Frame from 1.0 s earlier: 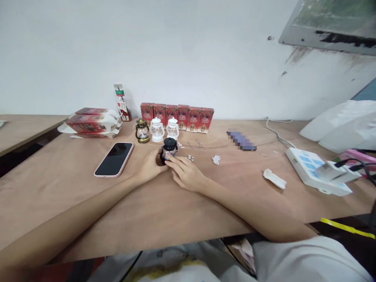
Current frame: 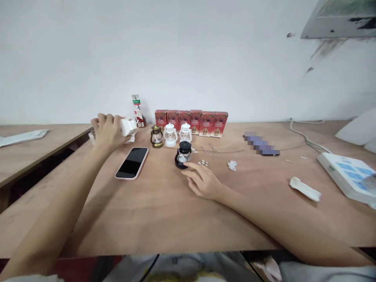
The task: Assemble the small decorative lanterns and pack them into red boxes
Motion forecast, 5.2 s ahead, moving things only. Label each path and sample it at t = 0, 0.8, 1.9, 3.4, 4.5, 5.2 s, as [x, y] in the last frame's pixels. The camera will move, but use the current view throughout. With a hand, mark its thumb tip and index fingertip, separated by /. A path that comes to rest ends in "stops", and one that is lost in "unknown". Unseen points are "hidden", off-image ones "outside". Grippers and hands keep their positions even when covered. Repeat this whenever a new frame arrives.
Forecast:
red lantern box: [119, 128] [170, 173] [166, 171] [160, 173] [163, 174] [165, 172]
left hand: [133, 137]/[122, 123] [177, 189]/[178, 160] [167, 181]/[175, 172] [177, 187]/[179, 179] [181, 191]/[180, 184] [178, 185]/[185, 170]
right hand: [190, 177]/[182, 174] [185, 184]/[185, 190] [190, 182]/[186, 181] [189, 188]/[183, 182] [184, 189]/[186, 185] [187, 183]/[187, 178]

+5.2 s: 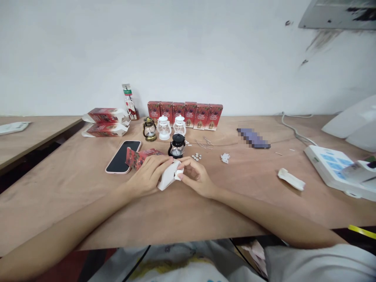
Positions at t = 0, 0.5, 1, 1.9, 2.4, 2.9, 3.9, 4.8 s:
black mini lantern: [177, 147] [177, 147] [180, 144] [184, 139] [186, 144] [183, 134] [168, 153] hidden
red lantern box: [154, 165] [154, 168] [167, 158] [169, 163] stops
left hand: [170, 178]/[177, 164] [169, 177]/[175, 169] [168, 194]/[160, 155] [170, 176]/[152, 155] [170, 176]/[152, 154] [171, 176]/[153, 154] [171, 176]/[157, 151] [169, 173]/[156, 145]
right hand: [179, 176]/[179, 172] [175, 180]/[178, 167] [174, 184]/[169, 177] [184, 147]/[188, 132] [183, 152]/[185, 130] [195, 114]/[182, 120] [171, 154]/[171, 148] [167, 151]/[153, 149]

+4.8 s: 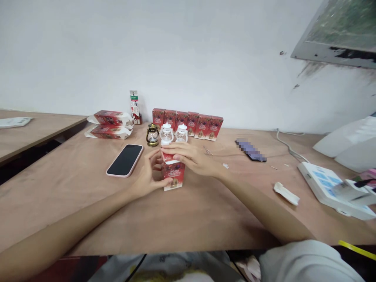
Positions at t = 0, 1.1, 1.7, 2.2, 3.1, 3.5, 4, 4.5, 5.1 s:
red lantern box: [173, 168] [228, 132] [227, 126] [225, 127] stops
white mini lantern: [182, 135] [182, 135] [182, 135] [182, 135] [185, 136] [157, 163] [160, 163] [154, 160] [164, 170]
left hand: [171, 179]/[161, 151] [173, 188]/[172, 169] [173, 187]/[172, 169] [173, 187]/[172, 169] [175, 189]/[177, 168] [166, 173]/[170, 164] [173, 175]/[163, 160] [164, 165]/[157, 157] [170, 177]/[164, 162]
right hand: [172, 157]/[158, 154] [230, 135]/[229, 122] [231, 127]/[227, 118] [227, 120]/[229, 110] [186, 143]/[188, 142] [166, 189]/[158, 186] [179, 177]/[184, 160] [182, 164]/[181, 153] [184, 165]/[182, 165]

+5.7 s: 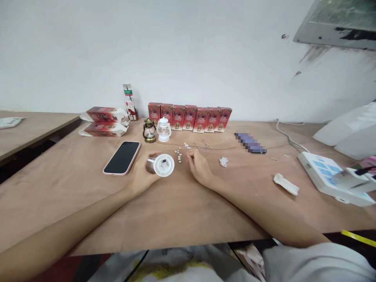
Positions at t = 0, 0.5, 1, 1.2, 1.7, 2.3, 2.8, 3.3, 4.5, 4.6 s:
white mini lantern: [160, 165] [167, 164] [169, 173] [169, 172] [167, 169] [169, 171] [168, 169] [168, 170] [169, 173] [169, 174]
silver button battery: [187, 155] [178, 173] [173, 172] [172, 171] hidden hidden hidden hidden hidden hidden
silver button battery: hidden hidden hidden hidden [179, 161] [181, 161] [181, 158] [181, 156] [172, 171] [171, 172]
left hand: [166, 170]/[160, 154] [167, 169]/[166, 151] [171, 175]/[171, 163] [168, 175]/[170, 163] [168, 173]/[169, 162] [168, 175]/[170, 163] [168, 173]/[169, 162] [167, 173]/[169, 162] [170, 175]/[172, 165] [170, 175]/[171, 166]
right hand: [188, 156]/[186, 159] [178, 176]/[183, 182] [177, 176]/[174, 182] [179, 172]/[177, 177] [180, 162]/[180, 162] [183, 162]/[183, 163] [183, 160]/[179, 159] [181, 158]/[181, 159] [176, 171]/[176, 173] [174, 169]/[178, 168]

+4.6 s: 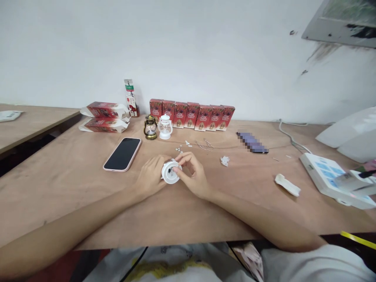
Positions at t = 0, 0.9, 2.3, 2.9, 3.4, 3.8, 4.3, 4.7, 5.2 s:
small white plastic tab: hidden hidden hidden hidden hidden hidden hidden [188, 142] [183, 149]
left hand: [170, 172]/[171, 163] [169, 174]/[173, 163] [172, 173]/[172, 162] [171, 172]/[172, 161] [173, 176]/[173, 165] [169, 175]/[174, 163] [175, 179]/[176, 167] stops
right hand: [175, 167]/[179, 166] [218, 162]/[211, 155] [175, 177]/[172, 180] [176, 178]/[172, 175] [172, 182]/[172, 176] [172, 183]/[174, 176] [194, 144]/[195, 144] [190, 145]/[190, 146] [188, 145]/[188, 146]

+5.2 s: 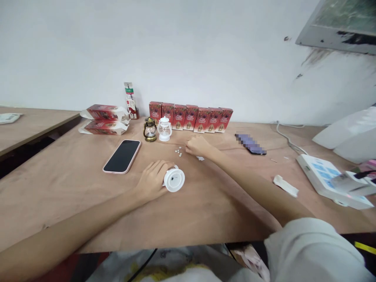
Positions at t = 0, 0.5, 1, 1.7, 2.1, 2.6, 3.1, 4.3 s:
white mini lantern: [173, 179] [166, 171] [167, 171] [167, 171] [166, 171] [165, 168] [160, 158] [161, 157]
small white plastic tab: [182, 151] [172, 165] [172, 169] [170, 168] hidden hidden hidden hidden
thin wire lantern handle: hidden hidden hidden hidden hidden [208, 146] [201, 146] [186, 154]
left hand: [173, 181]/[175, 168] [171, 173]/[171, 166] [172, 174]/[172, 167] [169, 173]/[170, 167] [171, 173]/[171, 164] [172, 173]/[170, 160] [160, 153]/[148, 151] [154, 149]/[151, 151]
right hand: [187, 147]/[187, 148] [175, 166]/[173, 167] [176, 170]/[172, 174] [170, 169]/[172, 171] [197, 145]/[203, 136] [204, 151]/[209, 143] [199, 150]/[200, 151] [183, 170]/[187, 153]

